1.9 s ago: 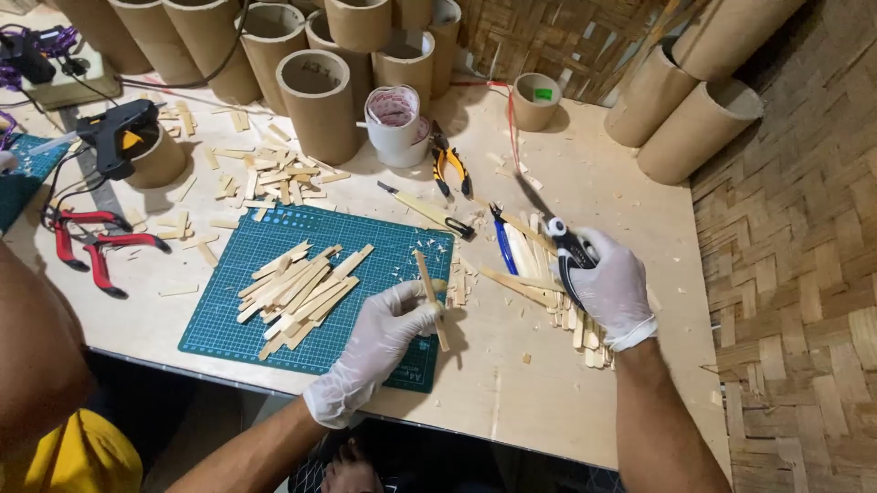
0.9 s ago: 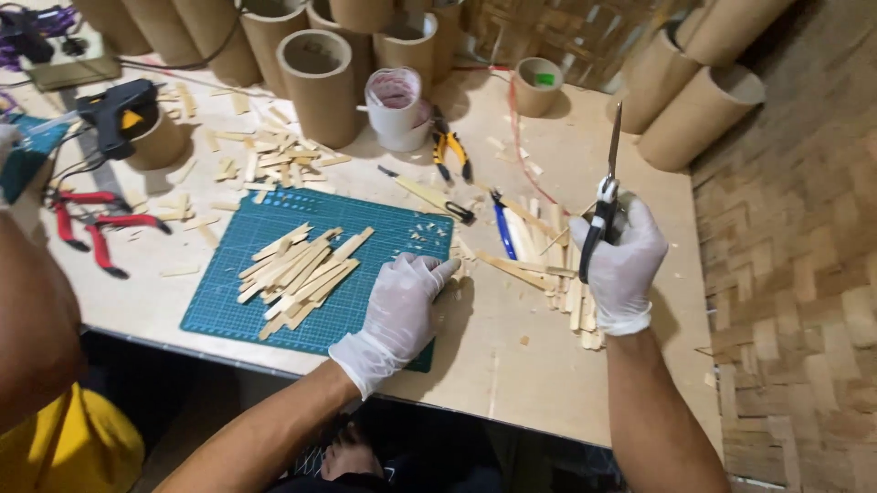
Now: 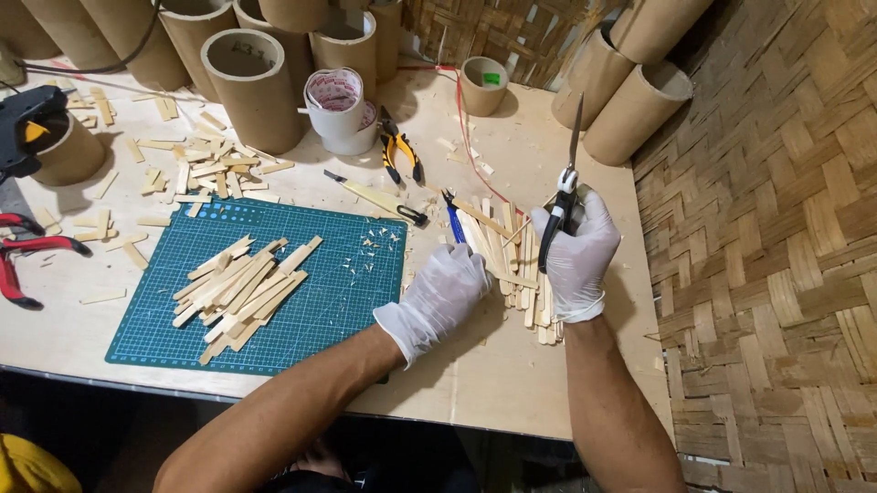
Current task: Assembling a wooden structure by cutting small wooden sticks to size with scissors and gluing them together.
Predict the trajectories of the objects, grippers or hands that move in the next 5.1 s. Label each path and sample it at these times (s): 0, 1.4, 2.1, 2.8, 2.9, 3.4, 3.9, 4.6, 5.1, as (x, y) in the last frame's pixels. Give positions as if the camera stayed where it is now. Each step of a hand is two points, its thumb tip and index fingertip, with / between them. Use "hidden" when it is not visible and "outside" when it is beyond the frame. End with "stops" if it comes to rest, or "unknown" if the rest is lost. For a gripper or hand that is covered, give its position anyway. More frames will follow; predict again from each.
black and white scissors: (566, 183) (568, 182) (550, 188) (533, 195) (529, 200) (465, 257) (480, 245) (449, 293) (466, 268)
flat wooden craft stick: (532, 219) (526, 238) (513, 243) (500, 248) (490, 256) (436, 283) (444, 291) (420, 330) (417, 323)
trimmed wooden craft stick: hidden hidden hidden hidden hidden (413, 303) (431, 321) (418, 346) (413, 339)
left hand: (482, 284)/(473, 281) (368, 281)/(372, 254) (262, 275)/(264, 294) (264, 258)/(252, 259) (269, 259)/(262, 244) (410, 314)/(419, 296) (434, 308)/(440, 292) (431, 348)/(440, 329) (426, 345)/(427, 322)
right hand: (531, 208)/(562, 182) (531, 210)/(566, 178) (523, 215)/(545, 195) (505, 222)/(525, 198) (497, 230)/(514, 200) (435, 299)/(437, 252) (440, 278)/(461, 239) (419, 321)/(426, 270) (423, 304)/(439, 247)

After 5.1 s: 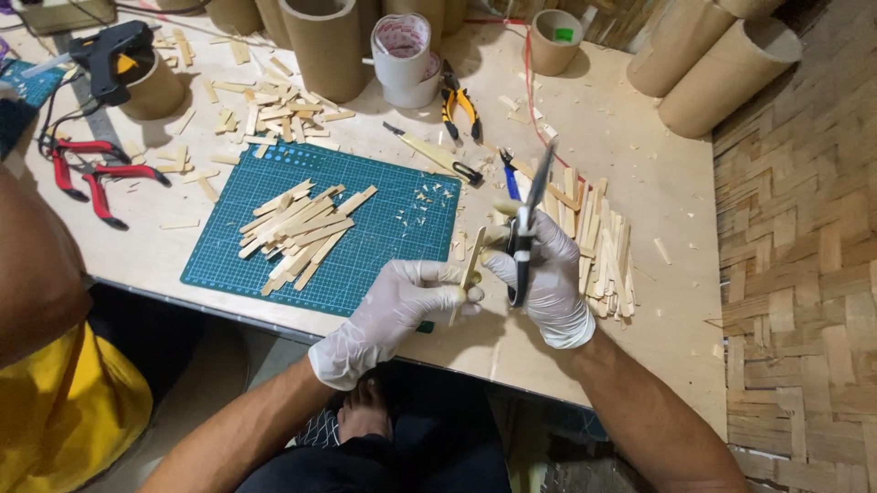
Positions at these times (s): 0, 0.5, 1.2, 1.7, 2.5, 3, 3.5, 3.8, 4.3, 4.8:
black and white scissors: (523, 223) (536, 195) (546, 185) (499, 213) (487, 217) (452, 207) (413, 199) (424, 208) (443, 199) (440, 194)
flat wooden craft stick: (467, 275) (471, 288) (463, 229) (446, 237) (389, 233) (398, 231) (394, 236) (408, 244) (427, 261) (423, 241)
trimmed wooden craft stick: (462, 290) (461, 302) (450, 227) (441, 231) (389, 241) hidden hidden hidden (423, 282) (418, 257)
left hand: (475, 297)/(477, 277) (469, 299)/(479, 289) (459, 260)/(450, 237) (468, 249)/(462, 223) (403, 245)/(396, 227) (405, 244)/(398, 227) (406, 247)/(402, 237) (421, 265)/(408, 261) (430, 274)/(443, 264) (428, 256)/(440, 254)
right hand: (475, 256)/(497, 200) (494, 241)/(507, 197) (502, 228)/(515, 215) (462, 253)/(472, 235) (463, 263)/(474, 227) (419, 254)/(442, 204) (383, 236)/(408, 190) (395, 259)/(407, 200) (425, 256)/(429, 200) (415, 244)/(427, 192)

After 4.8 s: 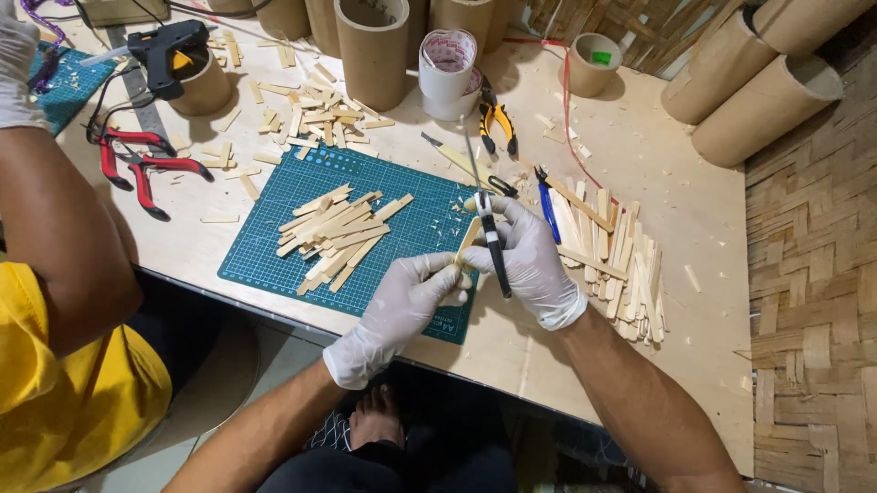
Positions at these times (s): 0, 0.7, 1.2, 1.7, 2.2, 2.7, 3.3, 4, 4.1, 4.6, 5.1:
black and white scissors: (484, 207) (487, 254) (461, 270) (457, 271) (455, 275) (455, 275) (459, 276) (546, 179) (550, 178) (654, 150) (636, 157)
flat wooden craft stick: (462, 252) (415, 232) (430, 251) (426, 254) (425, 260) (425, 260) (430, 275) (339, 209) hidden hidden hidden
trimmed wooden craft stick: (456, 267) (410, 246) hidden hidden hidden hidden hidden hidden hidden hidden hidden
short wooden stick offcut: hidden hidden hidden hidden hidden hidden hidden (401, 219) (401, 219) (367, 167) (336, 119)
left hand: (465, 267)/(476, 266) (416, 249)/(430, 241) (425, 271)/(440, 276) (426, 277)/(436, 286) (424, 279)/(431, 283) (429, 278)/(435, 285) (433, 279)/(440, 282) (346, 216)/(344, 202) (370, 216)/(359, 188) (390, 216)/(381, 213) (342, 124)/(334, 79)
right hand: (456, 254)/(470, 204) (486, 293)/(475, 257) (468, 311)/(456, 272) (459, 311)/(453, 289) (463, 311)/(471, 303) (461, 313)/(469, 304) (465, 311)/(477, 306) (524, 219)/(533, 203) (529, 211)/(540, 198) (615, 170)/(620, 172) (609, 185)/(607, 178)

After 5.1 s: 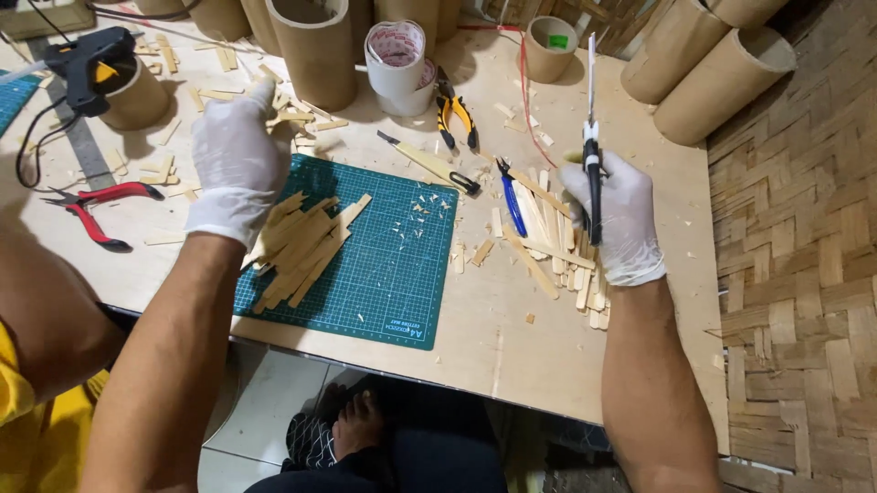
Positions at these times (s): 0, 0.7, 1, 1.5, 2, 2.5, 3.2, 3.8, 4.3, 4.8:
black and white scissors: (591, 138) (493, 209) (553, 232) (697, 122) (718, 158) (692, 153) (679, 150) (532, 219) (525, 232) (546, 213)
short wooden stick offcut: (281, 119) (321, 146) stops
left hand: (288, 124)/(275, 76) (442, 231)/(448, 208) (436, 225)/(446, 208) (464, 251)/(461, 249) (461, 245)/(465, 237) (466, 236)/(465, 234) (332, 117)/(347, 128) (316, 247)/(325, 230) (310, 243)/(306, 226) (295, 211)/(301, 201)
right hand: (566, 170)/(564, 162) (500, 234)/(491, 196) (566, 279)/(554, 237) (644, 149)/(664, 132) (663, 181)/(682, 171) (654, 175)/(680, 168) (640, 174)/(664, 170) (535, 252)/(540, 220) (532, 262)/(538, 237) (542, 265)/(545, 210)

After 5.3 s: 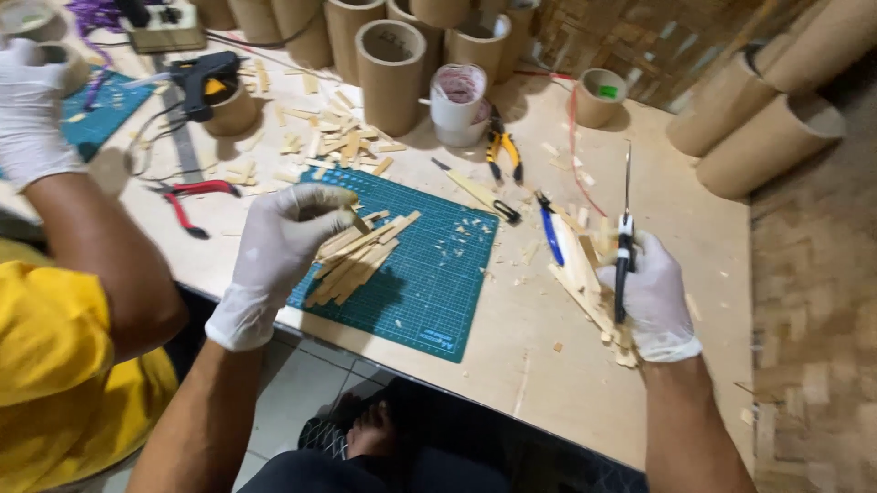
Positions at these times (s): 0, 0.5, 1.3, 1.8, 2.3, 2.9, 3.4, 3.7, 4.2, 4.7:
black and white scissors: (625, 229) (641, 222) (499, 231) (513, 242) (494, 250) (480, 256) (483, 257) (483, 252) (493, 239) (495, 245)
flat wooden craft stick: hidden (594, 253) (465, 257) (468, 274) (463, 267) (455, 268) (456, 270) (453, 260) (467, 261) (469, 277)
trimmed wooden craft stick: (356, 219) (453, 282) (458, 269) (463, 277) (456, 274) (451, 273) (452, 274) (450, 266) (464, 271) (463, 287)
left hand: (370, 219)/(358, 193) (463, 298)/(464, 277) (466, 285)/(466, 258) (466, 291)/(467, 268) (449, 278)/(445, 259) (458, 285)/(456, 267) (454, 286)/(455, 269) (453, 276)/(450, 261) (468, 288)/(466, 276) (454, 279)/(461, 249)
right hand: (592, 276)/(612, 237) (589, 268)/(612, 232) (457, 269)/(480, 232) (467, 270)/(493, 223) (459, 265)/(484, 226) (451, 269)/(473, 227) (452, 272)/(475, 234) (447, 276)/(478, 232) (456, 277)/(483, 224) (461, 288)/(472, 227)

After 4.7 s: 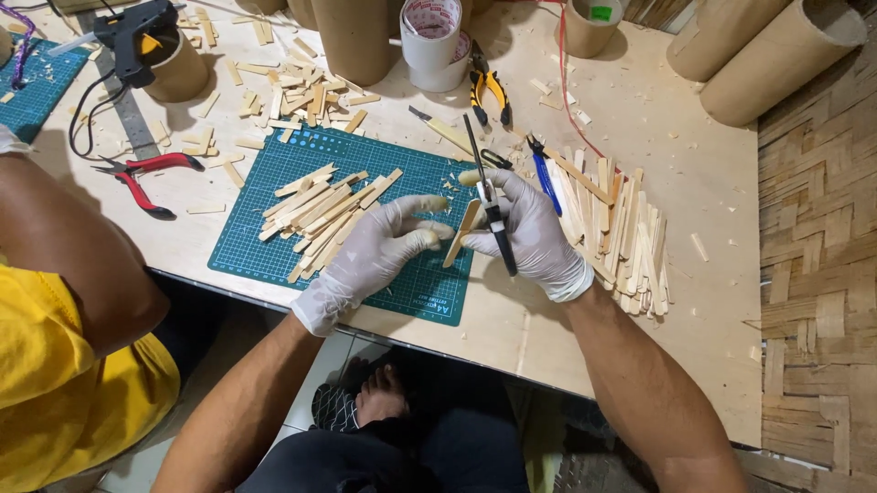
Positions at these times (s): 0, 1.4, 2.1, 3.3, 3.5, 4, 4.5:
black and white scissors: (488, 196) (480, 201) (475, 224) (451, 247) stops
flat wooden craft stick: (462, 233) (456, 228) (405, 199) (423, 232) (421, 234) (430, 231) (431, 235)
trimmed wooden craft stick: (456, 245) (450, 239) (399, 213) hidden hidden hidden hidden
left hand: (446, 236)/(452, 204) (455, 246)/(459, 234) (397, 208)/(422, 217) (425, 253)/(433, 253) (424, 255)/(433, 253) (433, 255)/(440, 258) (434, 254)/(439, 260)
right hand: (454, 246)/(461, 178) (451, 240)/(466, 191) (475, 269)/(469, 240) (465, 281)/(473, 282) (468, 280)/(477, 284) (466, 289)/(469, 281) (461, 284)/(471, 282)

